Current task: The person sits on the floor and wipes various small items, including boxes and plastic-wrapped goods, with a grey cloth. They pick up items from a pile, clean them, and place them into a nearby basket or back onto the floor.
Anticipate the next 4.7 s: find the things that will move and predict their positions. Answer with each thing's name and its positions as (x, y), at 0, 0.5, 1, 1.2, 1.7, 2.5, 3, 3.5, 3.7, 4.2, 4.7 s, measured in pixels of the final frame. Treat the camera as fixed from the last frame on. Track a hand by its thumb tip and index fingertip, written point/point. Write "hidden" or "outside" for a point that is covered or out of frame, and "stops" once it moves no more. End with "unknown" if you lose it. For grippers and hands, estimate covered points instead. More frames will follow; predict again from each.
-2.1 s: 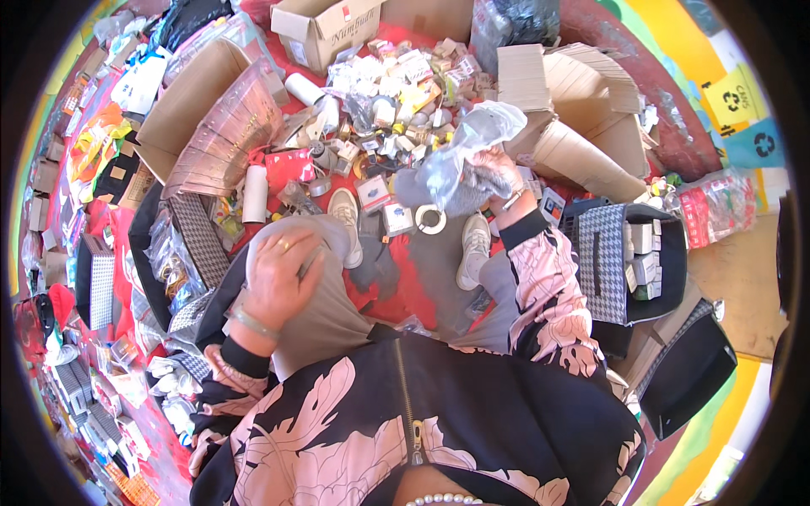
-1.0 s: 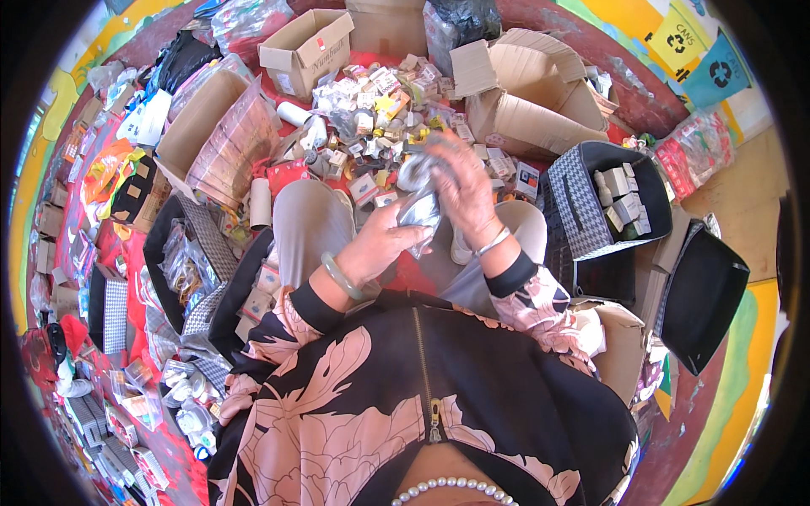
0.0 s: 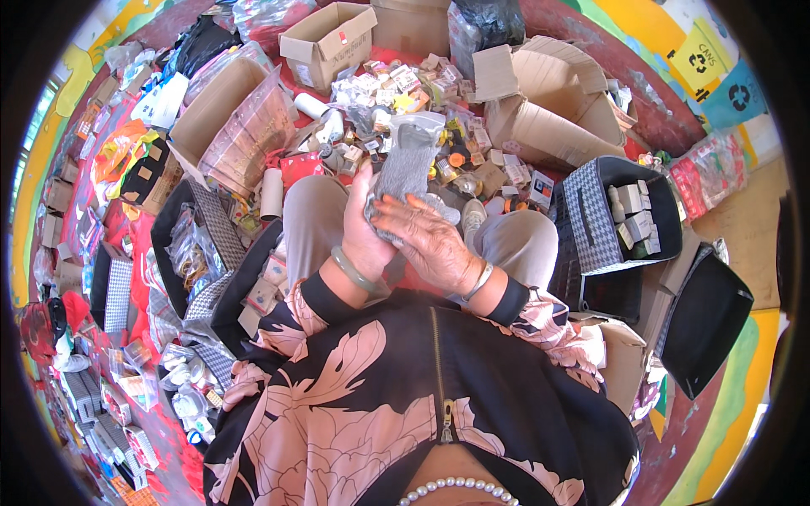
grey cloth: (405, 177) (502, 203) (423, 149) (463, 193) (376, 232) (366, 160) (426, 196) (410, 194) (445, 169) (434, 175) (425, 168)
clear plastic packet with blue item: (415, 137) (390, 149) (420, 209) (423, 134) (363, 149) (373, 126) (377, 157) (390, 223) (401, 227) (397, 225) (397, 236)
left hand: (370, 168)/(403, 167) (363, 163)/(390, 155) (398, 176)/(431, 174) (363, 171)/(399, 158) (336, 159)/(370, 155) (377, 161)/(385, 152) (368, 159)/(379, 144) (411, 196)/(422, 176) (409, 207)/(424, 187) (402, 212)/(418, 192) (402, 215)/(420, 201)
right hand: (400, 240)/(379, 222) (545, 165)/(524, 146) (432, 167)/(433, 136) (395, 197)/(382, 171) (403, 220)/(380, 217) (393, 190)/(387, 155) (466, 150)/(451, 126) (413, 140)/(418, 135) (466, 119)/(462, 116) (475, 124)/(430, 131) (423, 176)/(421, 152)

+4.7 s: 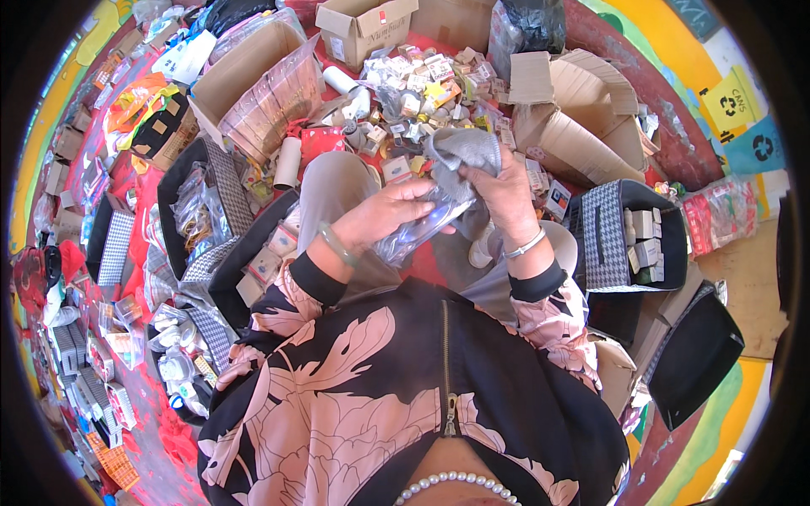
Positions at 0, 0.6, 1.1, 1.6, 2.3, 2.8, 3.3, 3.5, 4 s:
grey cloth: (463, 162) (499, 121) (397, 193) (494, 144) (414, 174) (303, 239) (268, 161) (265, 171) (242, 184)
clear plastic packet with blue item: (424, 225) (427, 181) (400, 127) (433, 156) (404, 127) (231, 185) (159, 254) (177, 210) (217, 169)
left hand: (434, 205)/(452, 193) (422, 159)/(438, 154) (391, 130)/(402, 121) (421, 144)/(434, 131) (379, 122)/(403, 119) (215, 182)/(226, 176) (171, 248)/(163, 257) (184, 222)/(171, 228) (228, 175)/(222, 175)
right hand: (461, 169)/(461, 145) (500, 134)/(510, 129) (425, 217)/(398, 191) (513, 139)/(514, 100) (436, 194)/(414, 152) (309, 199)/(291, 195) (280, 129)/(264, 130) (266, 146)/(254, 152) (245, 164)/(236, 168)

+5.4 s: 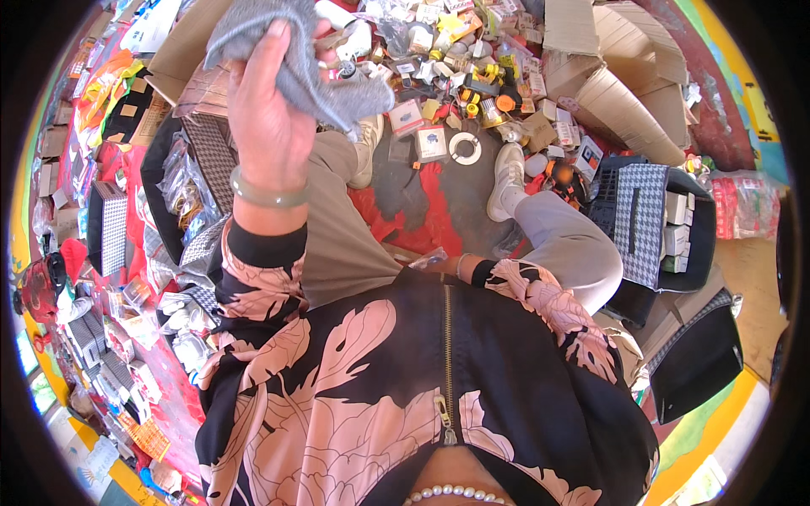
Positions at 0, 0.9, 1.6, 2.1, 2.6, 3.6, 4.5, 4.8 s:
grey cloth: (285, 53) outside (528, 16) (533, 13) (559, 2) (465, 3) (576, 8) (479, 18)
white square box in clear zip bag: (405, 118) (405, 118) hidden hidden (404, 137) hidden outside (487, 12)
left hand: (273, 37)/(289, 18) outside outside/(529, 2) (400, 116)/(395, 119) (401, 138)/(394, 140) outside outside (461, 3)/outside
right hand: (414, 296)/(412, 292) (468, 189)/(459, 196) (537, 28)/(539, 10) (555, 8)/outside outside (464, 30)/outside (628, 12)/outside (463, 32)/outside

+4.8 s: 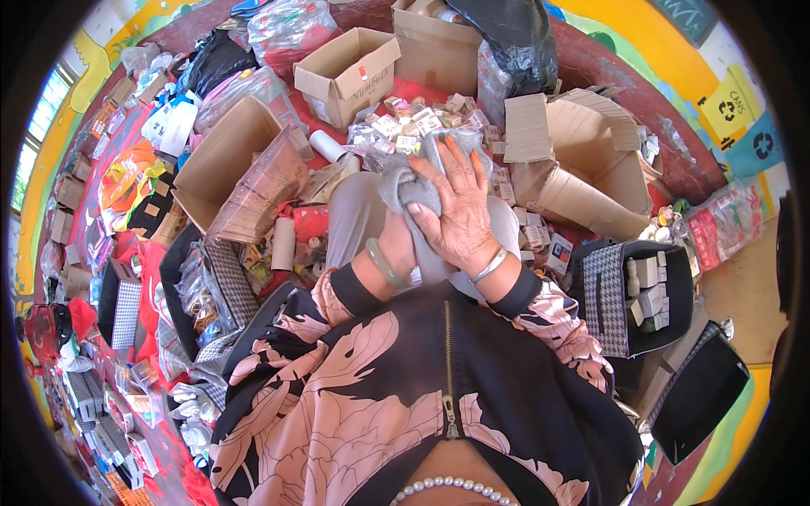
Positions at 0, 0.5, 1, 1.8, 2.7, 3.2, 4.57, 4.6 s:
grey cloth: (418, 196) (447, 162) (440, 164) (510, 157) (457, 167) (496, 149) (518, 171) (545, 167)
white square box in clear zip bag: (422, 193) (432, 212) (422, 201) (441, 210) (444, 227) (459, 219) (441, 222) (433, 219)
left hand: (407, 181)/(436, 162) (455, 213)/(440, 168) (404, 162)/(430, 149) (436, 211)/(444, 196) (446, 223)/(443, 215) (458, 221)/(454, 211) (428, 213)/(435, 206) (423, 213)/(430, 206)
right hand: (409, 207)/(415, 160) (459, 119)/(470, 120) (438, 172)/(442, 136) (555, 147)/(512, 129) (450, 176)/(473, 162) (488, 148)/(496, 148) (545, 147)/(541, 143) (569, 141)/(559, 139)

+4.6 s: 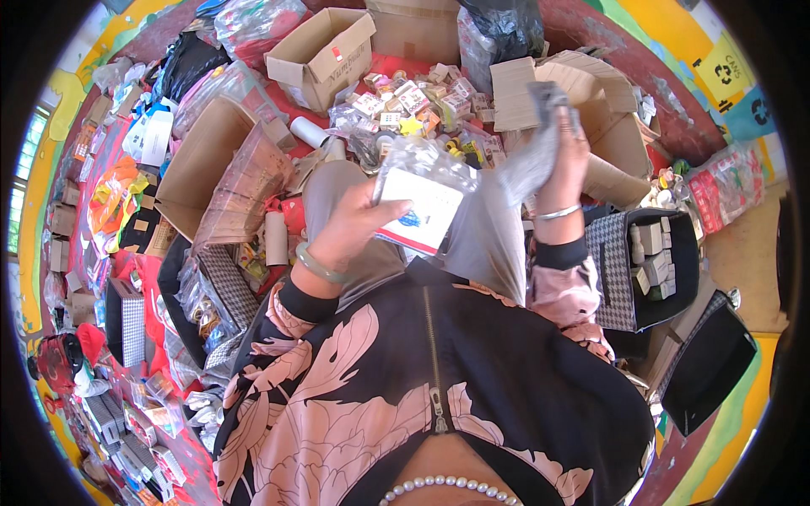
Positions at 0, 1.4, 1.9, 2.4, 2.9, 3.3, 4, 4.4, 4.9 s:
grey cloth: (538, 139) (530, 140) (470, 177) (513, 162) (462, 159) (482, 161) (528, 153) (446, 183) (435, 180)
white square box in clear zip bag: (419, 206) (424, 159) (428, 183) (430, 169) (423, 169) (438, 174) (377, 145) (404, 153) (408, 154)
left hand: (406, 202)/(414, 193) (399, 166)/(404, 147) (421, 178)/(417, 152) (410, 178)/(414, 160) (407, 177)/(415, 164) (417, 174)/(430, 165) (357, 159)/(367, 146) (392, 169)/(403, 156) (382, 153)/(418, 144)
right hand: (562, 110)/(550, 107) (560, 128)/(531, 113) (462, 155)/(464, 150) (537, 129)/(525, 131) (458, 153)/(463, 147) (486, 139)/(479, 138) (538, 140)/(526, 128) (443, 159)/(438, 157) (444, 195)/(431, 174)

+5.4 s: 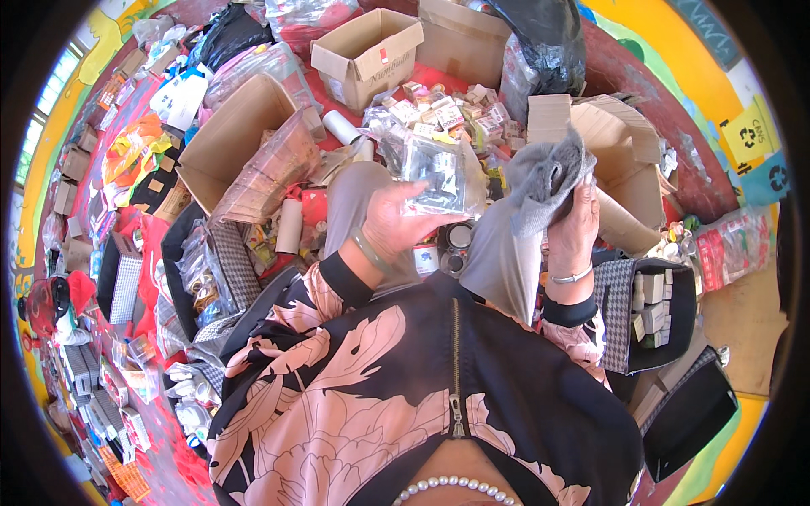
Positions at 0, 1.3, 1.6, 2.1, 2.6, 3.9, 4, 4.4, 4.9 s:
grey cloth: (547, 177) (540, 167) (445, 193) (542, 174) (497, 200) (427, 179) (418, 196) (474, 239) (436, 213)
white square box in clear zip bag: (434, 175) (448, 192) (434, 182) (435, 180) (417, 162) (414, 176) (407, 169) (392, 159) (229, 194)
left hand: (424, 180)/(454, 173) (417, 174)/(455, 161) (412, 178)/(443, 162) (407, 171)/(433, 146) (386, 150)/(415, 127) (378, 166)/(415, 143) (370, 160)/(411, 138) (357, 145)/(389, 125) (194, 210)/(210, 183)
right hand: (587, 179)/(569, 156) (569, 150)/(566, 131) (464, 208)/(459, 166) (571, 163)/(583, 139) (506, 179)/(514, 156) (458, 193)/(439, 149) (458, 207)/(431, 170) (482, 222)/(466, 193) (460, 204)/(431, 175)

